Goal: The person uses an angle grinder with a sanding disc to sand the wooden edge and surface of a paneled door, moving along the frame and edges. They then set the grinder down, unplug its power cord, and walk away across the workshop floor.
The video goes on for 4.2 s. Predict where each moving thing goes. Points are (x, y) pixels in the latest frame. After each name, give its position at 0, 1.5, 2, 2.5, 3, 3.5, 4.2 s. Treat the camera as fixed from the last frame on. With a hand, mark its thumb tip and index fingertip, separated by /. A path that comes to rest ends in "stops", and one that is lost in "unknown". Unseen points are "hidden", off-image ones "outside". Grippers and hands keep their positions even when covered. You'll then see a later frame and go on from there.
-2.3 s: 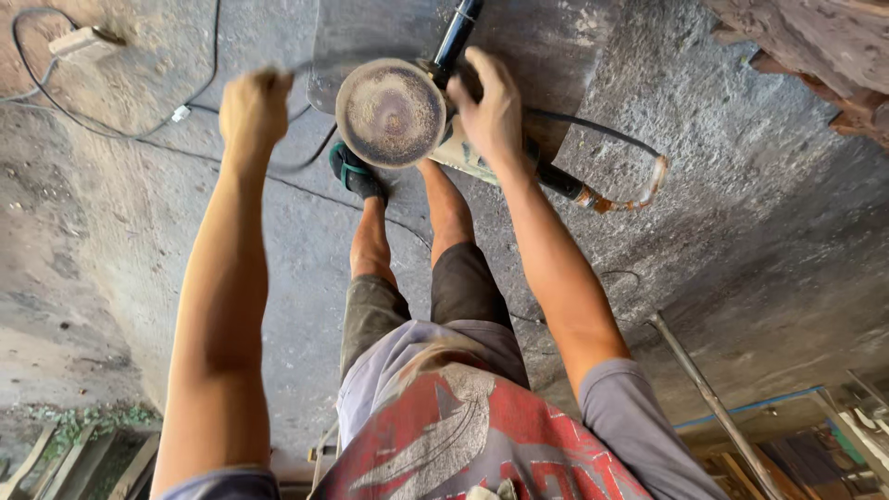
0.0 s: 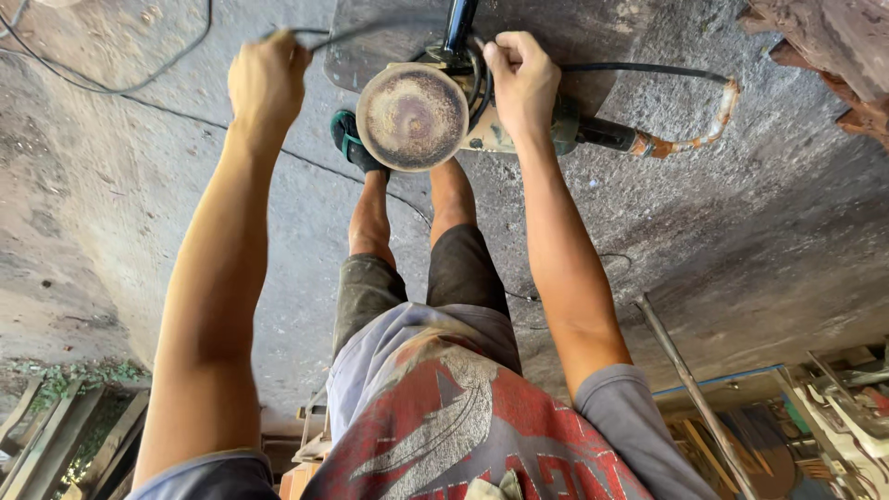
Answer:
black power cord with white plug: (417, 22) (466, 89) (490, 97) (477, 97) (443, 200) (418, 245) (440, 197)
right hand: outside (460, 79)/(461, 94) outside/(466, 17) (457, 26)/(460, 47) (409, 160)/(424, 152) (361, 220)/(362, 211) (376, 170)/(373, 158)

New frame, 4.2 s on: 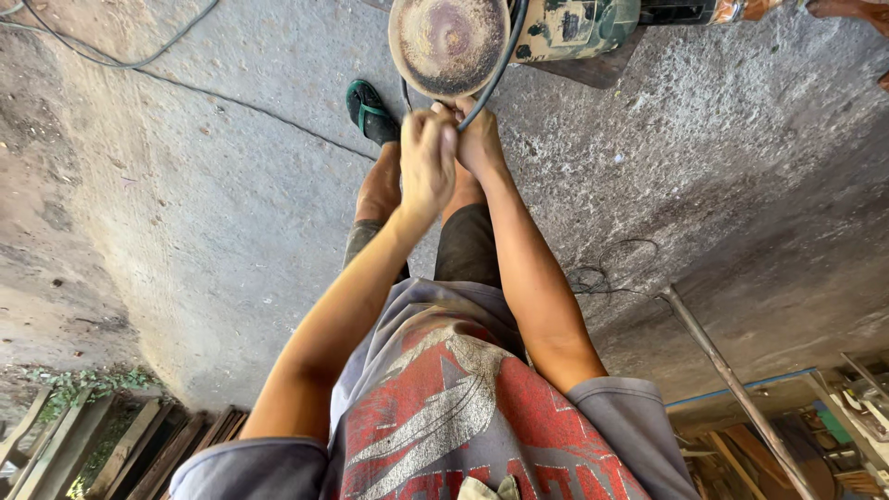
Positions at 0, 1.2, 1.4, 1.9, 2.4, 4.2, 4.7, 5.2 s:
green angle grinder with sanding disc: (535, 28) (537, 24) (542, 15) (541, 8) outside (548, 10) stops
black power cord with white plug: (483, 97) (494, 205) (541, 198) outside outside (535, 1) outside outside
left hand: (472, 79)/(470, 65) (497, 93)/(536, 8) (529, 122)/(551, 43) (595, 5)/outside outside unknown
right hand: (409, 70)/(404, 61) (530, 286)/(536, 286) (591, 252)/(598, 254) unknown

